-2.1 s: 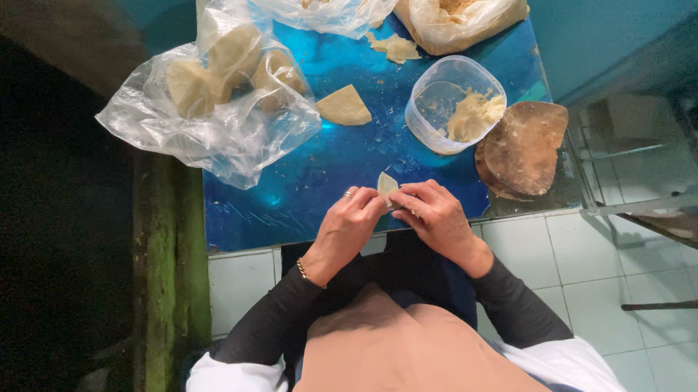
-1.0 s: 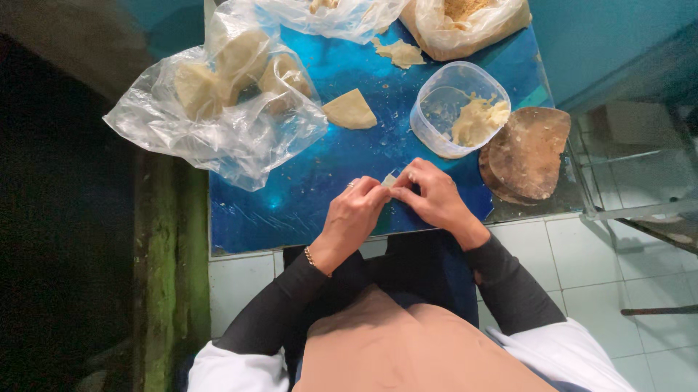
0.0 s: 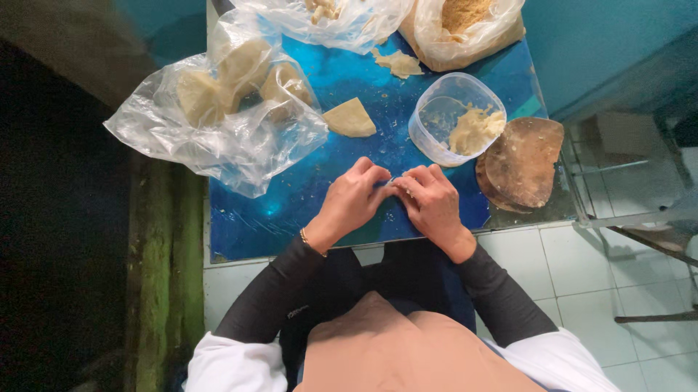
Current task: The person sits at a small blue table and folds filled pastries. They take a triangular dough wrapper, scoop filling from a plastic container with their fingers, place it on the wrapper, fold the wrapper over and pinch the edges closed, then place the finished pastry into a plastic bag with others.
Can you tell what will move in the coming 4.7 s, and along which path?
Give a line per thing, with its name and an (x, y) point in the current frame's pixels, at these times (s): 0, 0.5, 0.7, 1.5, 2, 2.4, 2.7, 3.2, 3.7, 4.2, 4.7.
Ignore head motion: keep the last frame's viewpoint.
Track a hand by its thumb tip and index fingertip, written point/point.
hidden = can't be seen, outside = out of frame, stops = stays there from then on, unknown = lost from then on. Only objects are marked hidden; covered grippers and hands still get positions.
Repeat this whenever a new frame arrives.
small triangular dough wrapper: (392, 184) (389, 182) hidden hidden hidden outside hidden hidden hidden hidden hidden
small triangular dough wrapper: hidden hidden hidden hidden hidden hidden hidden hidden hidden (351, 107) (410, 115)
left hand: (389, 190)/(382, 181) (388, 190)/(385, 181) (384, 172)/(380, 173) (376, 167)/(371, 169) (372, 162)/(366, 167) (379, 174)/(372, 177) (374, 181)/(372, 180) (364, 165)/(359, 165) (357, 160)/(355, 148) (361, 156)/(355, 130) (357, 160)/(353, 135)
right hand: (396, 190)/(395, 183) (404, 191)/(393, 174) (389, 192)/(389, 175) (357, 123)/(358, 118) (359, 116)/(359, 115) outside outside (349, 123)/(355, 118) (348, 119)/(350, 113) (352, 92)/(355, 89) (412, 101)/(414, 97)

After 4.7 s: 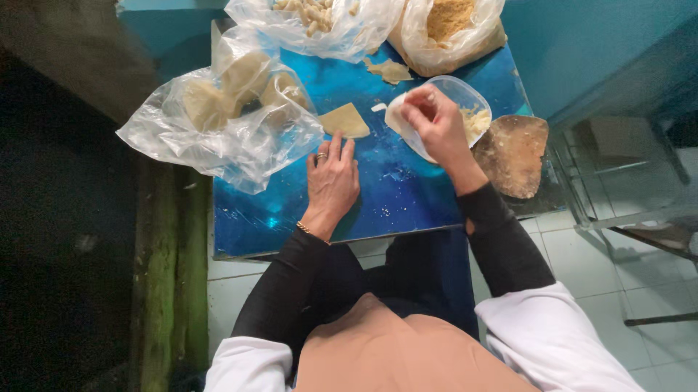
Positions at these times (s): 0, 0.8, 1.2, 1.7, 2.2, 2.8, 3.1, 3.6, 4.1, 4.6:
small triangular dough wrapper: (399, 118) (392, 192) stops
small cream plastic spoon: hidden hidden hidden hidden hidden (454, 39) (450, 56) (445, 29) (467, 32) (438, 150)
left hand: (354, 166)/(349, 142) (370, 208)/(375, 197) (371, 210)/(377, 197) (372, 211)/(378, 197) (372, 213)/(378, 198) (372, 217)/(378, 202) (375, 217)/(378, 205) (375, 218)/(378, 207) (372, 214)/(376, 204) (365, 200)/(373, 185)
right hand: (402, 107)/(404, 103) (455, 163)/(456, 156) (450, 164)/(454, 155) (413, 194)/(388, 179) (417, 193)/(391, 183) (461, 23)/(462, 18) (456, 59)/(455, 53) (452, 20)/(447, 18) (500, 25)/(489, 24) (475, 143)/(465, 141)

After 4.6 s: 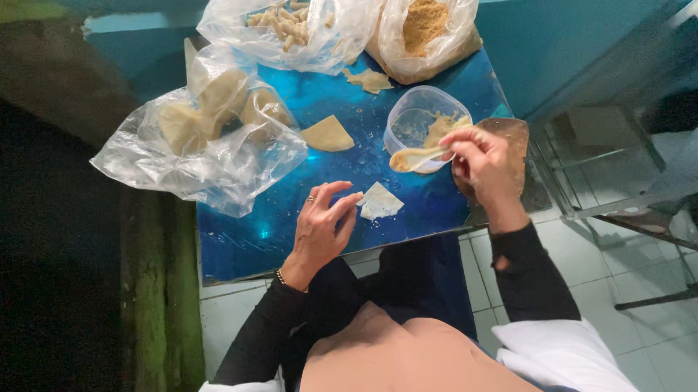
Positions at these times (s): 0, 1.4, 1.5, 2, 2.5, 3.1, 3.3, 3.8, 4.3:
small cream plastic spoon: (421, 157) (429, 136) (440, 79) (430, 62) (420, 46) stops
left hand: (353, 210)/(359, 196) (368, 221)/(360, 207) (368, 221)/(359, 201) (365, 217)/(359, 202) (365, 206)/(358, 202) (371, 205)/(366, 199) (370, 214)/(364, 198) (373, 211)/(370, 200) (376, 212)/(374, 207)
right hand: (458, 147)/(447, 145) (470, 132)/(461, 129) (484, 79)/(477, 76) (420, 74)/(423, 66) (396, 205)/(401, 201) (391, 206)/(390, 197) (388, 216)/(386, 198) (385, 205)/(380, 199) (386, 216)/(383, 200)

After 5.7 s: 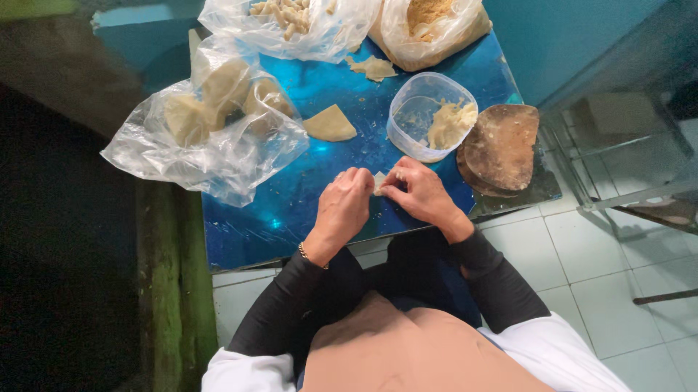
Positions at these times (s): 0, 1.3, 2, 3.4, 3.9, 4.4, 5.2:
small triangular dough wrapper: hidden hidden hidden hidden hidden (327, 105) (382, 187)
left hand: (368, 187)/(367, 185) (380, 188)/(375, 188) (378, 179)/(378, 180) (371, 169)/(364, 173) (347, 159)/(342, 163) (339, 156)/(334, 129) (370, 211)/(373, 203)
right hand: (383, 191)/(387, 187) (387, 183)/(390, 178) (388, 188)/(387, 177) (339, 125)/(341, 112) (341, 124)/(347, 124) (338, 89)/(342, 89) (406, 189)/(400, 165)

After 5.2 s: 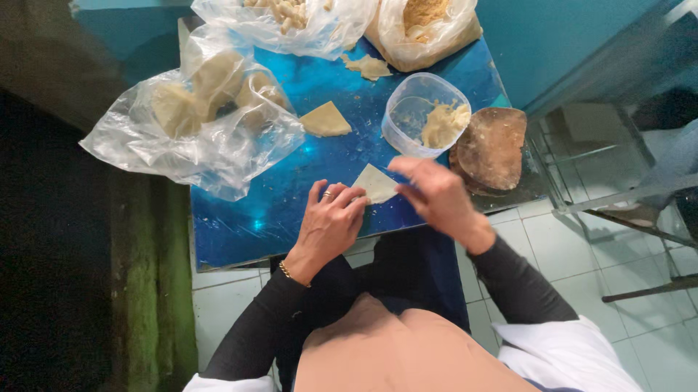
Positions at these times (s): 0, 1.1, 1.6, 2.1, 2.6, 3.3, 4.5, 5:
small cream plastic spoon: (418, 33) (418, 33) (418, 33) (418, 33) (418, 33) (438, 31) (428, 86) (392, 179)
left hand: (361, 211)/(365, 203) (365, 214)/(367, 205) (364, 212)/(368, 204) (365, 212)/(369, 204) (366, 214)/(370, 204) (364, 222)/(370, 207) (359, 219)/(360, 210) (360, 196)/(367, 180)
right hand: (398, 189)/(393, 165) (438, 163)/(439, 147) (440, 157)/(443, 147) (437, 162)/(426, 136) (405, 179)/(382, 155) (451, 32)/(450, 24) (463, 88)/(456, 90) (414, 178)/(408, 173)

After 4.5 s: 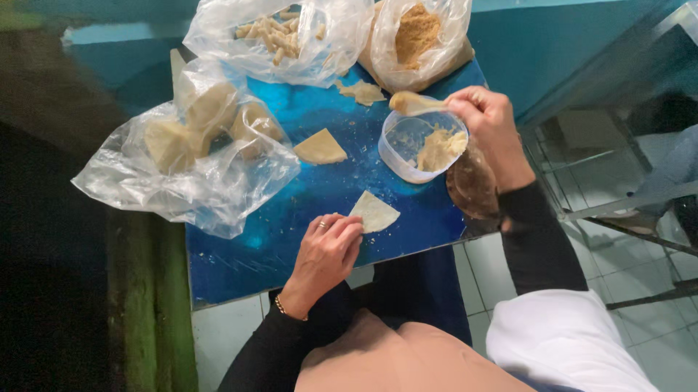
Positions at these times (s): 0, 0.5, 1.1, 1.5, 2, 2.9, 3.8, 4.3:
small triangular dough wrapper: (374, 212) (374, 212) (374, 212) (374, 212) (374, 212) (370, 211) (365, 204) (364, 202)
small cream plastic spoon: (422, 105) (389, 200) (396, 198) (434, 99) (404, 62) stops
left hand: (357, 240)/(358, 231) (358, 216)/(364, 201) (362, 230)/(370, 212) (368, 231)/(368, 209) (349, 219)/(342, 214) (363, 223)/(355, 210) (358, 207)/(353, 197) (358, 210)/(357, 210)
right hand: (457, 105)/(450, 108) (411, 197)/(405, 193) (421, 194)/(418, 190) (473, 107)/(465, 108) (408, 127)/(408, 119) (381, 221)/(386, 201) (374, 218)/(371, 211) (370, 214)/(372, 206)

